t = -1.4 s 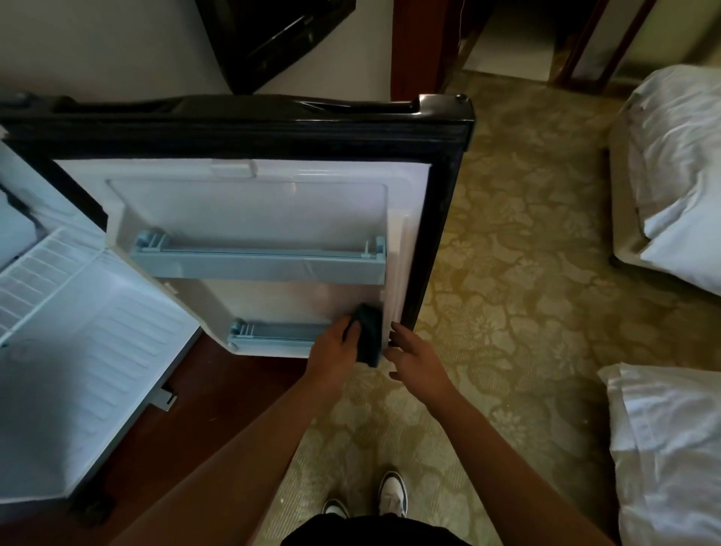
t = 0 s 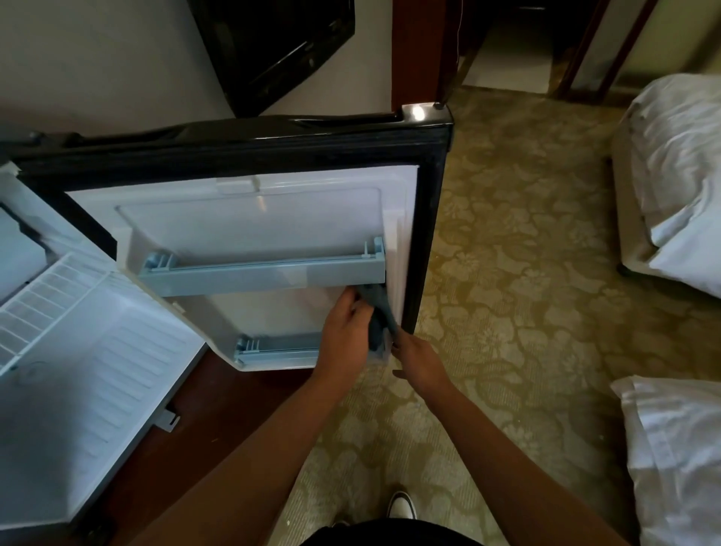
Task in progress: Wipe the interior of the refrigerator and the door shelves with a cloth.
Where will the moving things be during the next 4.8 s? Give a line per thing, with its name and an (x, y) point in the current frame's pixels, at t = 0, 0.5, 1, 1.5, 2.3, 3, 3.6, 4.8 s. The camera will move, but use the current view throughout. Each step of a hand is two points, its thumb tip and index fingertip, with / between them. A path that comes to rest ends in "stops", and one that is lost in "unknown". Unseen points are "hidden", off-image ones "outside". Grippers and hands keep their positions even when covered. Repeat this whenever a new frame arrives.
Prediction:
blue cleaning cloth: (377, 315) (385, 330) (390, 370) (413, 357) (393, 347) (392, 327) (392, 348) (294, 424)
left hand: (366, 295)/(374, 277) (383, 337)/(377, 322) (393, 364)/(385, 336) (404, 360)/(395, 366) (391, 348)/(386, 310) (388, 346)/(379, 318) (388, 366)/(390, 306) (276, 407)/(282, 392)
right hand: (392, 327)/(386, 328) (405, 356)/(393, 326) (404, 376)/(392, 351) (436, 357)/(430, 343) (405, 330)/(400, 315) (407, 306)/(410, 289) (396, 332)/(400, 318) (290, 411)/(281, 396)

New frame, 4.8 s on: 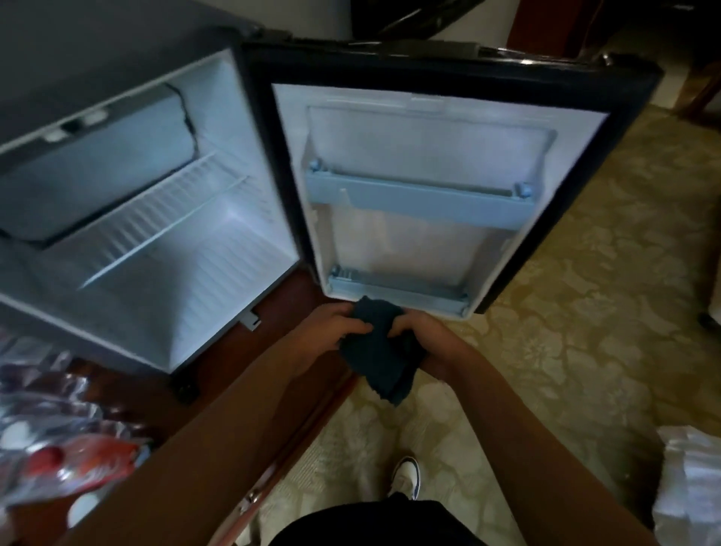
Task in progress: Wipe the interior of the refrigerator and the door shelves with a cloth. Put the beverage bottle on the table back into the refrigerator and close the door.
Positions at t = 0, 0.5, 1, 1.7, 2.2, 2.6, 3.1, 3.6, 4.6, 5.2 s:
blue cleaning cloth: (381, 348) (266, 365) (191, 401) (198, 352) (238, 406) (245, 476) outside outside outside outside
clear water bottle with white cap: (92, 504) (92, 504) (92, 504) (92, 504) (92, 504) (92, 504) (92, 504) (92, 504) (128, 518) (122, 491)
left hand: (369, 329)/(373, 319) (237, 363)/(242, 347) (164, 426)/(167, 398) (167, 390)/(165, 377) (185, 400)/(203, 417) (223, 495)/(219, 504) outside outside outside/(126, 521) (155, 524)/(112, 476)
right hand: (384, 334)/(371, 322) (267, 359)/(259, 341) (204, 405)/(176, 371) (220, 338)/(202, 334) (231, 387)/(238, 392) (237, 462)/(242, 458) outside outside (112, 530)/(124, 493) (91, 478)/(92, 463)

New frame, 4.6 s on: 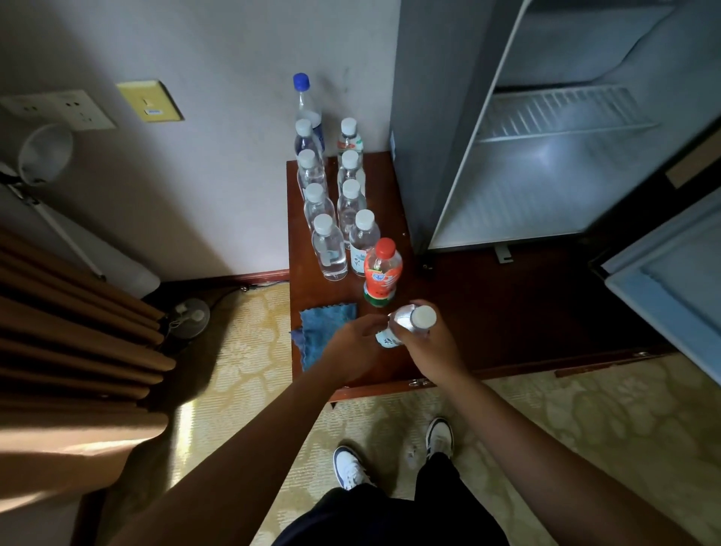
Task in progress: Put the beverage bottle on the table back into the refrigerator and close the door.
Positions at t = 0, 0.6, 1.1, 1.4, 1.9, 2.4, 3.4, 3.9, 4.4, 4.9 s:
clear water bottle with white cap: (404, 325) (441, 307) (475, 263) (492, 254) (500, 216) (480, 195) (461, 162) (457, 151) (453, 142) (469, 128)
left hand: (393, 342)/(392, 325) (431, 345)/(415, 290) (474, 302)/(451, 260) (491, 292)/(464, 261) (476, 221)/(443, 199) (471, 168)/(449, 159) (460, 169)/(451, 158) (459, 169)/(445, 157) (460, 167)/(447, 155) (442, 188)/(432, 177)
right hand: (388, 324)/(404, 307) (449, 283)/(452, 274) (451, 268)/(475, 237) (461, 273)/(477, 242) (468, 231)/(489, 205) (457, 217)/(468, 190) (443, 189)/(447, 182) unknown

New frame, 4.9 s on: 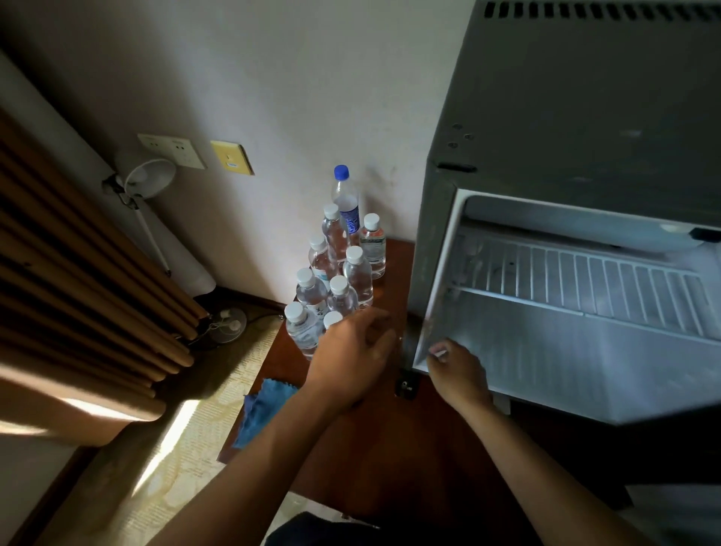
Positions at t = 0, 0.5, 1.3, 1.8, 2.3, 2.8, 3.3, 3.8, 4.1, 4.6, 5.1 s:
clear water bottle with white cap: (303, 329) (303, 329) (294, 334) (240, 325) (261, 298) (416, 368) (476, 362) (485, 339) (491, 314) (493, 282) (503, 273)
left hand: (393, 330)/(393, 312) (278, 318)/(276, 304) (292, 330)/(295, 305) (248, 310)/(252, 290) (251, 276)/(253, 248) (416, 354)/(421, 312) (441, 307)/(423, 236) (443, 303)/(418, 248) (437, 293)/(417, 276) (434, 292)/(417, 275) (435, 290)/(416, 270)
right hand: (430, 354)/(428, 355) (347, 344)/(342, 345) (284, 327)/(283, 318) (255, 336)/(274, 302) (246, 317)/(290, 287) (389, 364)/(433, 349) (448, 376)/(482, 353) (458, 354)/(480, 332) (468, 329)/(485, 314) (468, 302)/(501, 279) (477, 285)/(511, 268)

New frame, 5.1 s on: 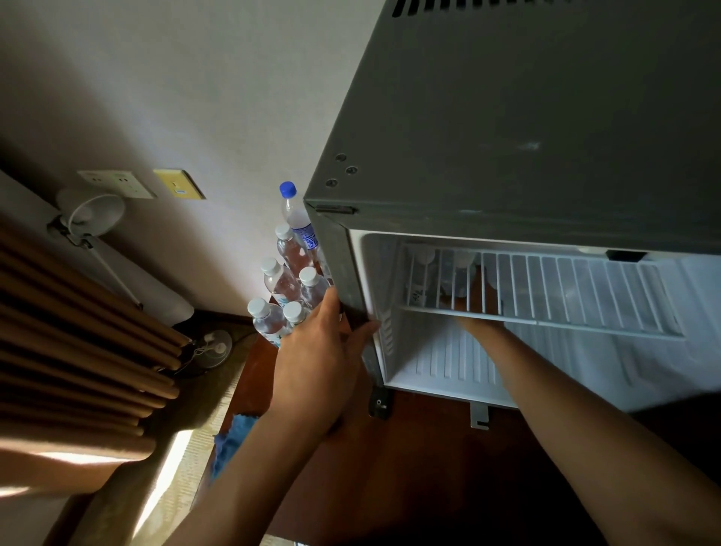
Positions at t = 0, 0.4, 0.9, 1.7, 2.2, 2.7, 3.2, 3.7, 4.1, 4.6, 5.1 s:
clear water bottle with white cap: (285, 365) (285, 365) (285, 365) (276, 373) (223, 374) (135, 346) (273, 372) (408, 399) (471, 384) (483, 352) (486, 313)
left hand: (375, 320)/(355, 298) (375, 318)/(354, 304) (358, 360)/(349, 314) (231, 389)/(242, 374) (219, 395)/(222, 362) (202, 381)/(193, 339) (300, 428)/(316, 365) (405, 440)/(405, 385) (391, 400)/(386, 337) (401, 398)/(394, 327) (397, 390)/(396, 326)
right hand: (440, 292)/(473, 270) (445, 315)/(460, 300) (399, 385)/(402, 365) (271, 361)/(285, 349) (226, 361)/(232, 346) (115, 324)/(140, 299) (244, 388)/(291, 315) (384, 409)/(421, 365) (446, 395)/(481, 361) (459, 361)/(488, 333) (462, 325)/(483, 304)

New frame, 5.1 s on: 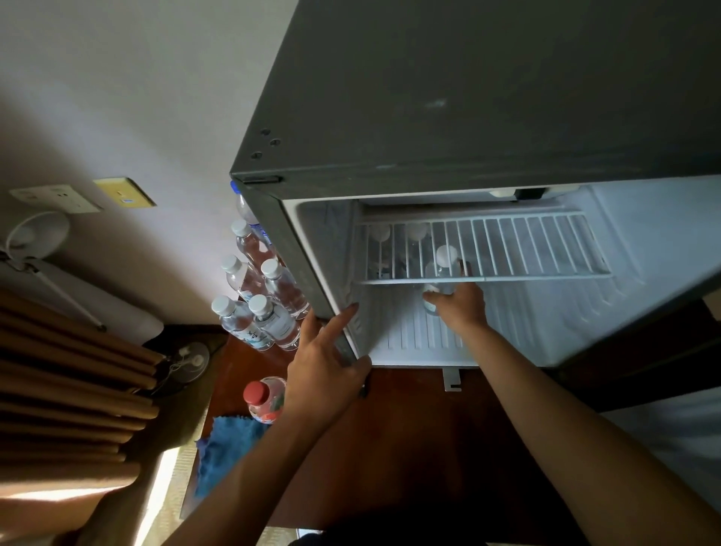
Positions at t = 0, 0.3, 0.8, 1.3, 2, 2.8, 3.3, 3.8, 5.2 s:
clear water bottle with white cap: (443, 279) (443, 267) (451, 252) (451, 249) (432, 269) stops
clear water bottle with white cap: (275, 322) (275, 322) (275, 322) (275, 322) (275, 322) (275, 322) (272, 330) (287, 341) (381, 384)
left hand: (364, 360)/(356, 300) (366, 359)/(356, 300) (373, 357)/(361, 297) (374, 356)/(361, 299) (353, 361)/(351, 330) (198, 357)/(208, 342) (195, 372)/(208, 356) (205, 370)/(218, 355) (383, 421)/(370, 371)
right hand: (424, 295)/(442, 273) (430, 284)/(456, 253) (440, 267)/(467, 239) (438, 274)/(458, 252) (403, 346)/(400, 348) (241, 329)/(243, 314) (255, 324)/(256, 303) (269, 333)/(275, 319) (339, 394)/(366, 346)

